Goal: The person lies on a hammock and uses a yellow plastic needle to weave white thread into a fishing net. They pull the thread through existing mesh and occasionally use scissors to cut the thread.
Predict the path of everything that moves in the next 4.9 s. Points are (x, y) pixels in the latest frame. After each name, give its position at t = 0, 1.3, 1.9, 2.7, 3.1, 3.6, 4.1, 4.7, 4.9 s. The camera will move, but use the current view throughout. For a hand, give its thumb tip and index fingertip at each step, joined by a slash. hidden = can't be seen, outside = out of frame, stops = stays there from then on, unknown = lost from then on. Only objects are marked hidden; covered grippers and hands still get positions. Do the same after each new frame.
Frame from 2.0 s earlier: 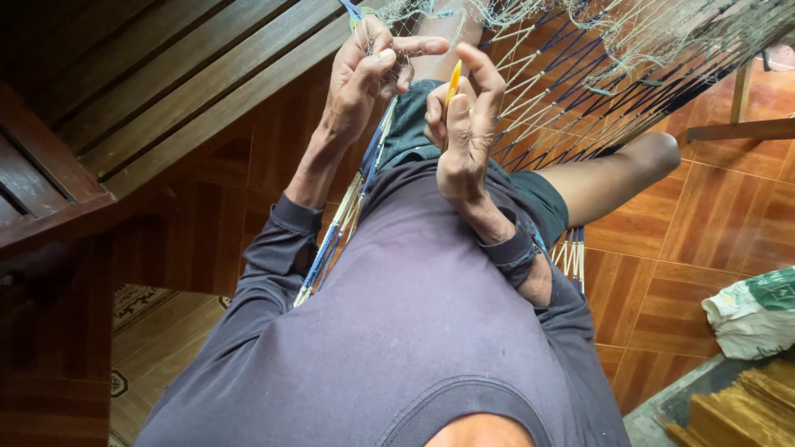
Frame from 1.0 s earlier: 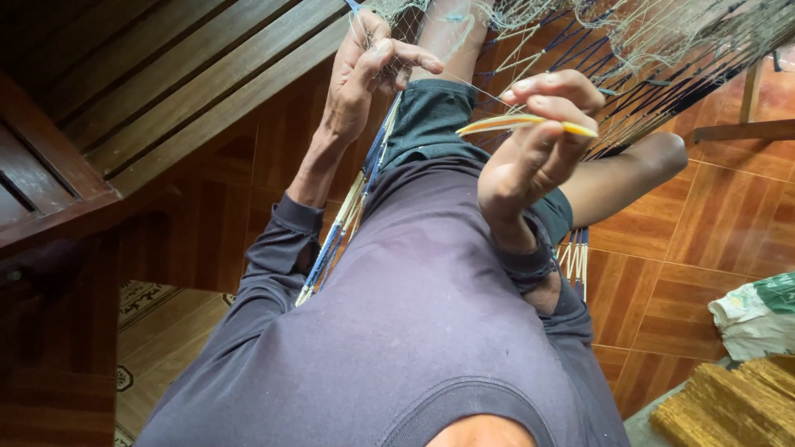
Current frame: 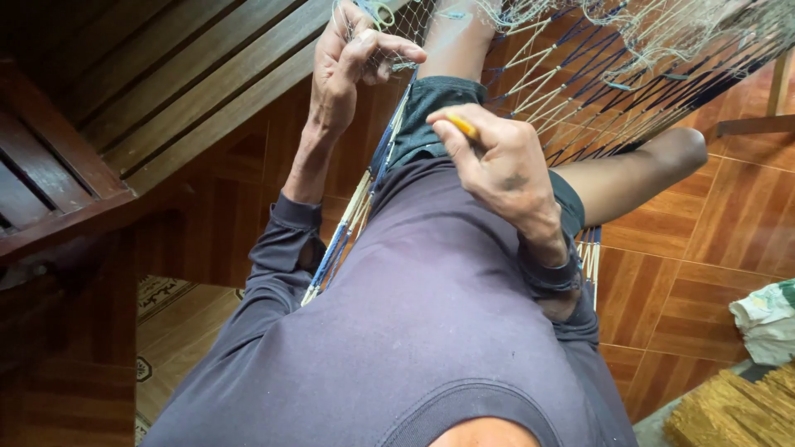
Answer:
yellow plastic netting needle: (463, 127) (479, 91) (436, 77) (455, 78) (493, 88) (515, 100) (521, 106) stops
left hand: (372, 34)/(362, 44) (360, 25)/(350, 39) (369, 32)/(363, 47) (363, 23)/(357, 40) (357, 20)/(349, 39) (356, 18)/(350, 40) stops
right hand: (442, 125)/(431, 120) (432, 83)/(420, 88) (405, 45)/(400, 40) (414, 46)/(407, 41) (453, 46)/(433, 39) (477, 58)/(459, 51) (482, 64)/(463, 57) stops

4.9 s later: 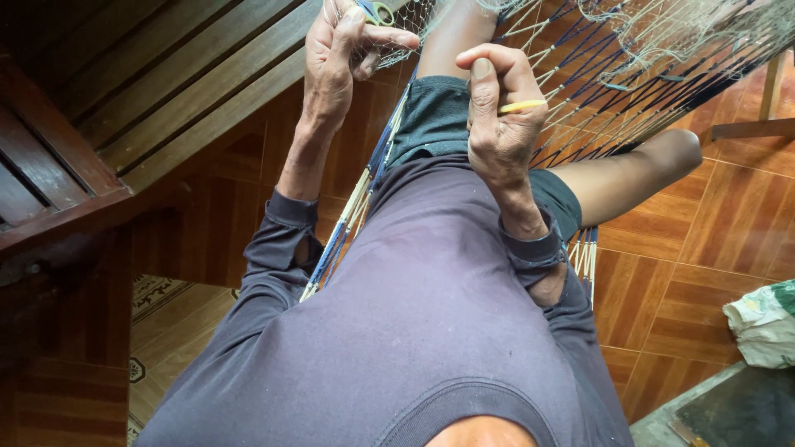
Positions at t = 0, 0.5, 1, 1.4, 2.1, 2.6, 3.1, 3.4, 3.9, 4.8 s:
yellow plastic netting needle: (517, 107) (503, 123) (426, 192) (408, 193) (462, 74) (445, 57) (380, 179) (366, 203) (529, 79) (583, 92)
small scissors with green handles: (374, 11) (371, 8) (368, 4) (367, 3) outside outside hidden hidden hidden hidden
pale mesh fishing net: (410, 22) (409, 15) (414, 10) (414, 8) (410, 5) (407, 2) outside outside outside outside
left hand: (357, 10)/(352, 32) (367, 19)/(361, 42) (389, 49)/(357, 35) (378, 23)/(352, 37) (362, 16)/(357, 35) (373, 32)/(353, 44) (375, 26)/(345, 25) (385, 33)/(356, 26) (380, 32)/(351, 34) (388, 26)/(355, 36)
right hand: (482, 62)/(463, 60) (464, 80)/(445, 74) (373, 155)/(357, 148) (360, 159)/(349, 147) (450, 83)/(429, 77) (456, 80)/(441, 63) (388, 185)/(382, 199) (377, 208)/(373, 225) (485, 91)/(504, 49) (509, 92)/(500, 106)

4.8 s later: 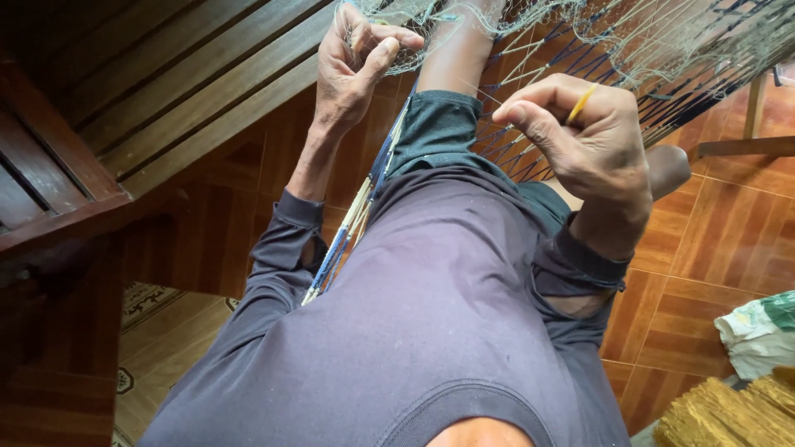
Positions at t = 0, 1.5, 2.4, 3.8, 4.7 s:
yellow plastic netting needle: (579, 106) (380, 174) (448, 60) (423, 86) (534, 87)
pale mesh fishing net: (407, 15) (419, 17) (416, 16) (424, 25) (418, 24)
left hand: (394, 41)/(362, 50) (419, 93)/(383, 59) (399, 72)/(380, 61) (419, 81)/(397, 74) (400, 68)/(383, 61)
right hand: (508, 105)/(500, 118) (398, 172)/(351, 130) (467, 64)/(463, 57) (431, 83)/(426, 73) (493, 85)/(496, 65)

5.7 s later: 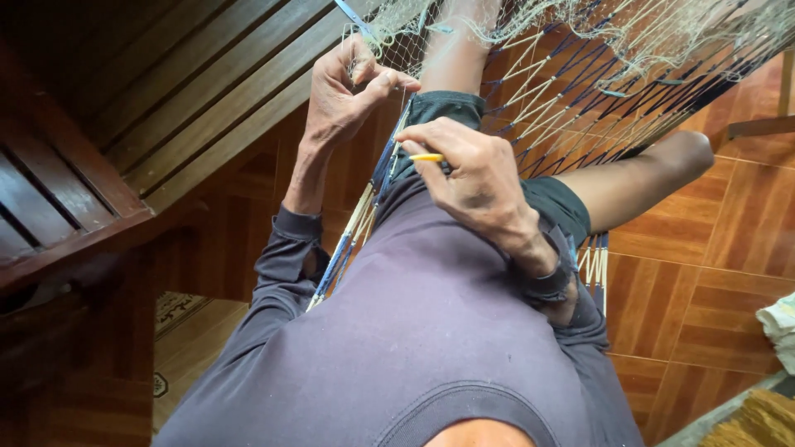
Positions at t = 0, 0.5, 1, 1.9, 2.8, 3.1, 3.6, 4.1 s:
yellow plastic netting needle: (430, 158) (410, 180) (389, 204) (377, 189) (501, 131) (538, 131) (422, 156) (421, 155)
small scissors with green handles: (359, 22) (359, 22) (358, 21) (362, 23) (351, 18) (344, 16) (356, 25) (346, 24)
pale mesh fishing net: (402, 32) (400, 32) (401, 30) (410, 30) (401, 22) (391, 24) (402, 20) (393, 19)
left hand: (396, 73)/(361, 80) (395, 73)/(356, 82) (398, 70)/(361, 82) (414, 80)/(375, 87) (386, 70)/(361, 73) (369, 75)/(354, 67) (374, 44)/(346, 65) (362, 32)/(335, 58)
right hand: (407, 145)/(399, 141) (388, 158)/(370, 145) (366, 177)/(343, 152) (353, 154)/(328, 120) (455, 90)/(430, 57) (478, 98)/(459, 65) (391, 137)/(380, 84) (430, 160)/(448, 163)

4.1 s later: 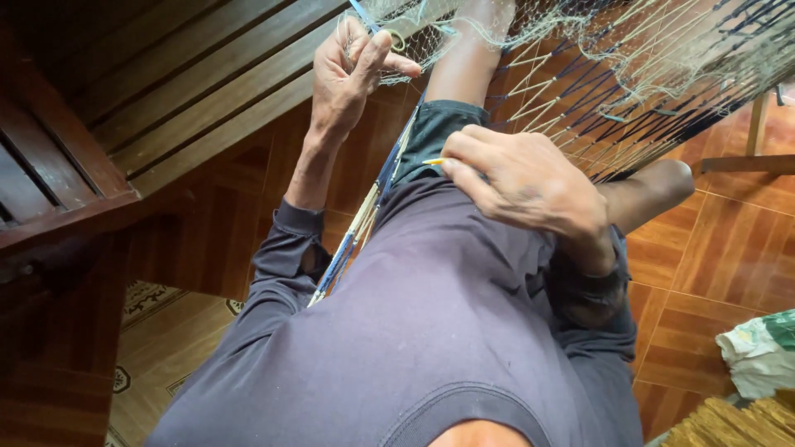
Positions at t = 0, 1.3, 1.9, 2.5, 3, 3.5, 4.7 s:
yellow plastic netting needle: (436, 161) (413, 65) (426, 101) (474, 118) (359, 213) (330, 246) (432, 126)
left hand: (389, 37)/(358, 59) (401, 51)/(380, 70) (415, 66)/(379, 80) (378, 52)/(367, 67) (363, 55)/(362, 61) (387, 59)/(363, 62) (417, 65)/(374, 68)
right hand: (445, 167)/(460, 172) (436, 72)/(426, 56) (428, 101)/(423, 87) (467, 132)/(455, 126) (372, 221)/(362, 222) (345, 250)/(329, 249) (428, 95)/(432, 75)

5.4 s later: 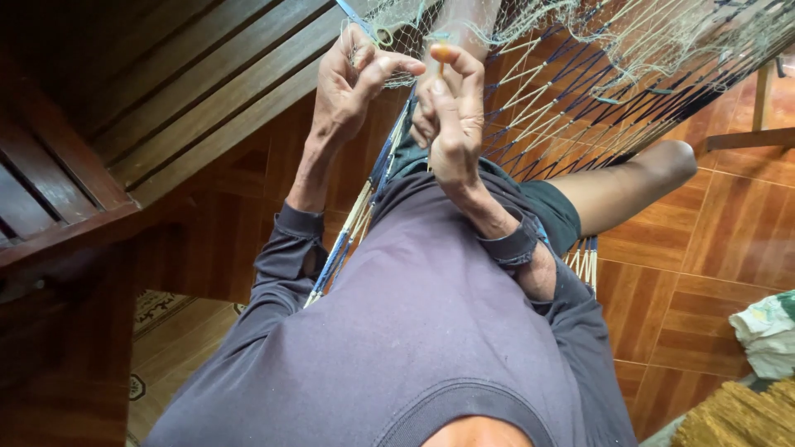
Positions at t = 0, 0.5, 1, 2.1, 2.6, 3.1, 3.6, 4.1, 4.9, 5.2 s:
yellow plastic netting needle: (440, 77) (464, 103) (484, 117) (431, 106) (447, 138) (476, 133) (492, 123) (497, 120) (496, 120) (504, 103)
pale mesh fishing net: (410, 25) (402, 28) (397, 33) (401, 37) (395, 40) (394, 42) (398, 41) stops
left hand: (389, 57)/(362, 68) (375, 39)/(366, 69) (357, 28)/(354, 55) (347, 17)/(382, 42) (349, 28)/(383, 50) (348, 30)/(381, 47) (351, 28)/(389, 46) (350, 31)/(389, 40) (353, 32)/(374, 60) (358, 34)/(375, 66)
right hand: (436, 84)/(435, 55) (473, 84)/(439, 56) (507, 124)/(487, 64) (420, 117)/(397, 116) (418, 143)/(406, 146) (443, 131)/(429, 130) (459, 118)/(443, 116) (462, 115)/(446, 111) (458, 114)/(444, 113) (466, 99)/(451, 93)

